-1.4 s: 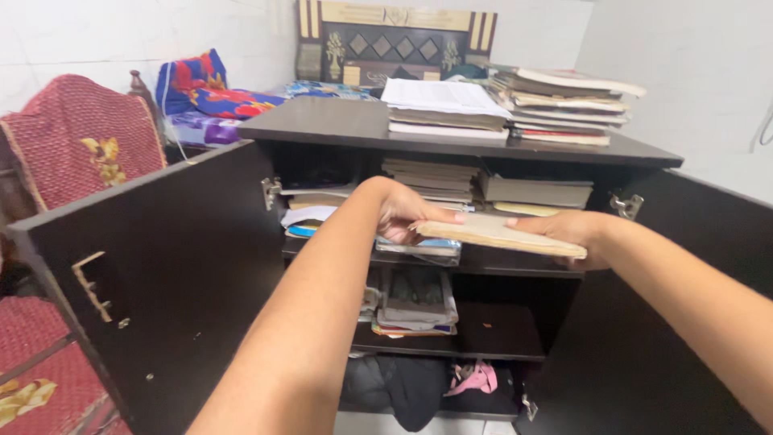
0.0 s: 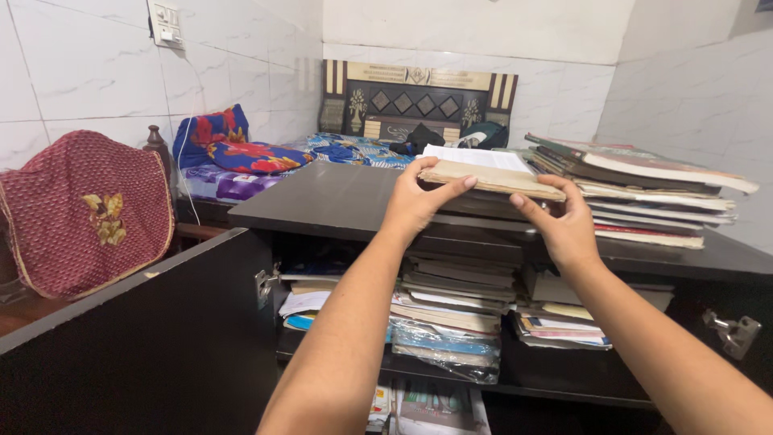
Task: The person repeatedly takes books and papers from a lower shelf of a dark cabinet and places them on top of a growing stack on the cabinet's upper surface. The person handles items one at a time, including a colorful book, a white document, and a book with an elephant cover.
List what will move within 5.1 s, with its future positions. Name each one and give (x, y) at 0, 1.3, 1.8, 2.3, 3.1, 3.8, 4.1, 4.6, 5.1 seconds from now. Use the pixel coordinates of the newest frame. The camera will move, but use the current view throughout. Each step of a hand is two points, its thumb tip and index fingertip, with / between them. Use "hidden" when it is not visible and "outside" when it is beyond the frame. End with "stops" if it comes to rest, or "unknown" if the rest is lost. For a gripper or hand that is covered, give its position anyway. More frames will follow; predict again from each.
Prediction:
left hand: (467, 183)/(438, 163) (483, 227)/(447, 161) (486, 230)/(433, 153) (484, 228)/(444, 152) (490, 229)/(481, 169) (492, 230)/(475, 163) (495, 232)/(464, 157) (490, 228)/(448, 158) (491, 229)/(453, 166)
right hand: (516, 199)/(536, 179) (525, 204)/(532, 206) (505, 206)/(541, 186) (494, 207)/(549, 173) (495, 212)/(525, 175) (497, 212)/(522, 178) (497, 210)/(529, 178) (499, 207)/(541, 175) (500, 208)/(542, 176)

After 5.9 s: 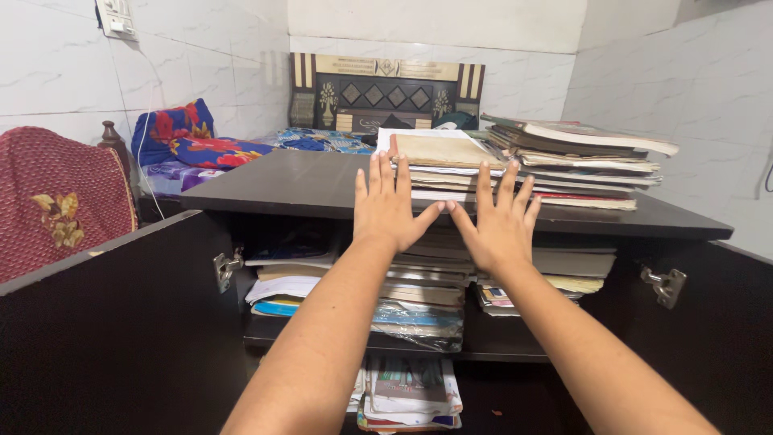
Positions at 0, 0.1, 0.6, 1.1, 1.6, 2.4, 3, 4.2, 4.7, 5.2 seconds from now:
elephant-cover book with papers: (407, 379) (407, 379) (407, 379) (407, 379) (407, 379) (407, 379) (407, 379) (398, 389) (399, 394) (397, 399)
left hand: (444, 205)/(398, 154) (443, 219)/(398, 162) (456, 278)/(413, 211) (452, 345)/(410, 271) (432, 402)/(395, 331) outside/(397, 424) outside/(378, 422) (385, 412)/(355, 396) (388, 424)/(360, 422) (382, 425)/(360, 420)
right hand: (449, 205)/(488, 162) (451, 217)/(488, 172) (445, 262)/(487, 212) (454, 316)/(495, 263) (437, 374)/(472, 324) outside/(440, 413) outside/(431, 416) (412, 429)/(431, 417) (407, 431)/(440, 414) (414, 424)/(441, 417)

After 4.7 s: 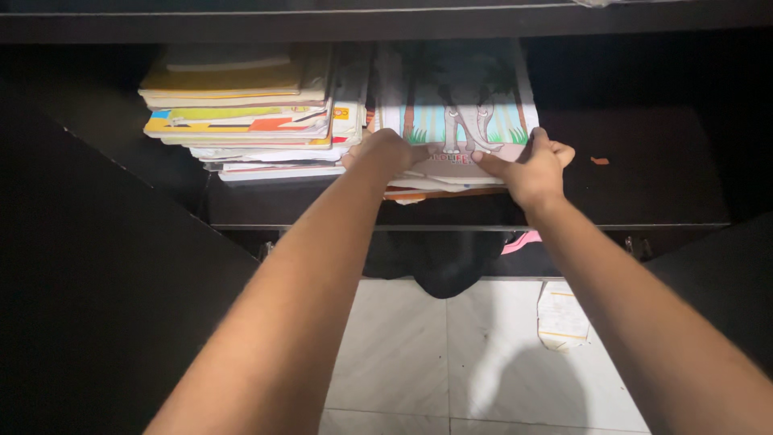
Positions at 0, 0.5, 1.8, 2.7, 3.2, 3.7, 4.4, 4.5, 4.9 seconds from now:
elephant-cover book with papers: (459, 111) (451, 118) (473, 179) hidden hidden hidden hidden hidden hidden
left hand: (441, 150)/(392, 150) (430, 151)/(391, 146) (419, 164)/(414, 160) (425, 188)/(421, 186) (482, 195)/(468, 205) unknown
right hand: (476, 159)/(535, 136) (487, 151)/(534, 141) (509, 165)/(501, 186) (558, 195)/(551, 205) (761, 206)/(754, 244) unknown

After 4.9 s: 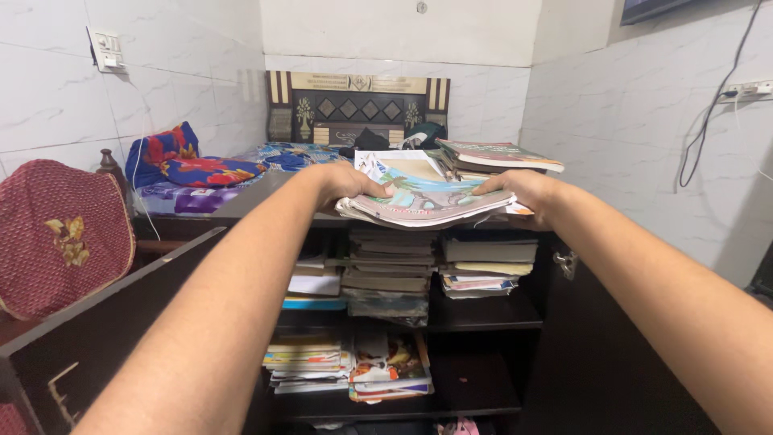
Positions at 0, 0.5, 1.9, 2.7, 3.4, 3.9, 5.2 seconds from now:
elephant-cover book with papers: (425, 197) (406, 174) (398, 161) (396, 160) (395, 156) (395, 153) (393, 149)
left hand: (388, 194)/(382, 196) (375, 174)/(371, 184) (325, 136)/(352, 153) (329, 138)/(347, 155) (380, 168)/(352, 150) (381, 167)/(348, 154) (394, 182)/(386, 155)
right hand: (476, 191)/(477, 198) (466, 158)/(462, 164) (438, 150)/(435, 156) (419, 178)/(429, 160) (417, 164)/(450, 146) (421, 165)/(426, 156) (394, 182)/(400, 150)

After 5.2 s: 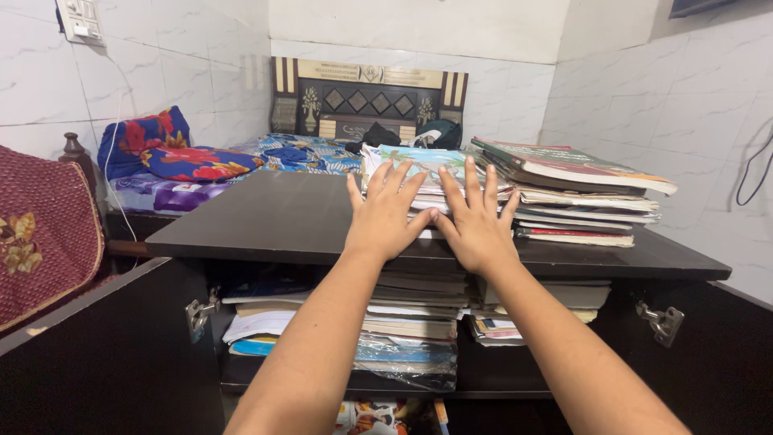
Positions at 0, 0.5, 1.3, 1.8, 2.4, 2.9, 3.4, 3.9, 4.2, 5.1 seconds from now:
left hand: (433, 215)/(422, 176) (426, 225)/(410, 162) (428, 241)/(400, 175) (431, 238)/(397, 171) (426, 222)/(369, 172) (422, 276)/(379, 212) (452, 327)/(401, 248) (455, 397)/(404, 316) (441, 432)/(398, 355) outside
right hand: (433, 214)/(443, 170) (444, 212)/(458, 181) (437, 214)/(448, 222) (440, 214)/(451, 217) (439, 222)/(476, 173) (458, 260)/(516, 208) (478, 323)/(540, 253) (464, 395)/(520, 327) (450, 431)/(498, 364) outside

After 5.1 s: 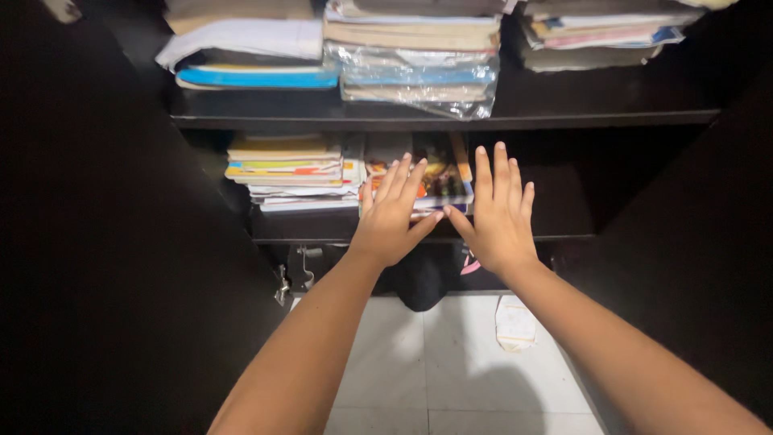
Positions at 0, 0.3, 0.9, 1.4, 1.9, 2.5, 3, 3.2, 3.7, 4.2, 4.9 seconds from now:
colorful book with woman on cover: (418, 169) (418, 169) (418, 169) (395, 148) (386, 150) (380, 149) (377, 145) (374, 147) (381, 148) (385, 151) (392, 152)
left hand: (441, 217)/(422, 160) (433, 233)/(415, 184) (419, 187)/(396, 156) (395, 163)/(385, 154) (396, 171)/(374, 151) (393, 169)/(373, 152) (407, 174)/(376, 148) (397, 160)/(372, 143) (394, 155)/(371, 143) (395, 159)/(372, 145) (399, 166)/(378, 151)
right hand: (448, 211)/(484, 149) (445, 224)/(476, 173) (440, 190)/(463, 151) (432, 174)/(445, 156) (433, 179)/(454, 165) (434, 175)/(457, 151) (434, 169)/(457, 149) (442, 161)/(456, 155) (454, 153)/(468, 146) (457, 151)/(471, 140) (468, 152)/(483, 141)

